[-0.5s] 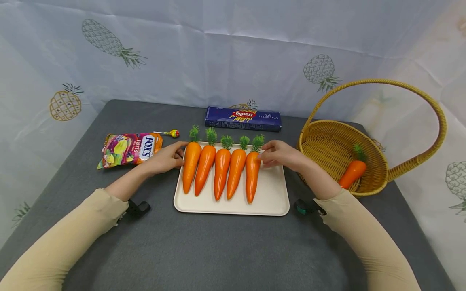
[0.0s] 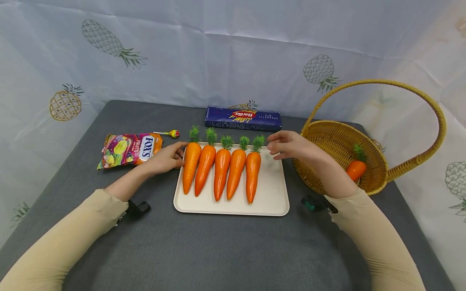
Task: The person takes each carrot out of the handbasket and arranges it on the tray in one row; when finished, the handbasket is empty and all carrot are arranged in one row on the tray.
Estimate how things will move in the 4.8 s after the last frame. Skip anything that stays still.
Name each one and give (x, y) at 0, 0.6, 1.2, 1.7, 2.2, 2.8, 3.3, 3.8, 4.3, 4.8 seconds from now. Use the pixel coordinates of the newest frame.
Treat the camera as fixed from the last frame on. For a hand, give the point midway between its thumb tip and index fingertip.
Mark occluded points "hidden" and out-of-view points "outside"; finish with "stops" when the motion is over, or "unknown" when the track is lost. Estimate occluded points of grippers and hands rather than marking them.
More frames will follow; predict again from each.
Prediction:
orange toy carrot with green top: (355, 171) (355, 171) (355, 171) (355, 171) (355, 171) (355, 171) (347, 170) (340, 169) (335, 165) (331, 164)
right hand: (269, 144) (290, 129) (319, 119) (346, 115) (356, 124) (355, 140) unknown

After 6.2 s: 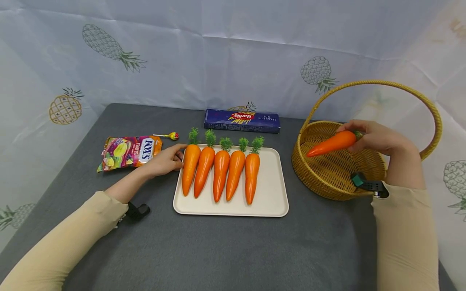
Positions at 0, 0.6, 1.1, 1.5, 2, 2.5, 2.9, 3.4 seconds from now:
orange toy carrot with green top: (334, 143) (311, 150) (294, 159) (280, 166) (269, 174) (266, 177) stops
right hand: (344, 141) (320, 142) (301, 147) (286, 153) (274, 160) stops

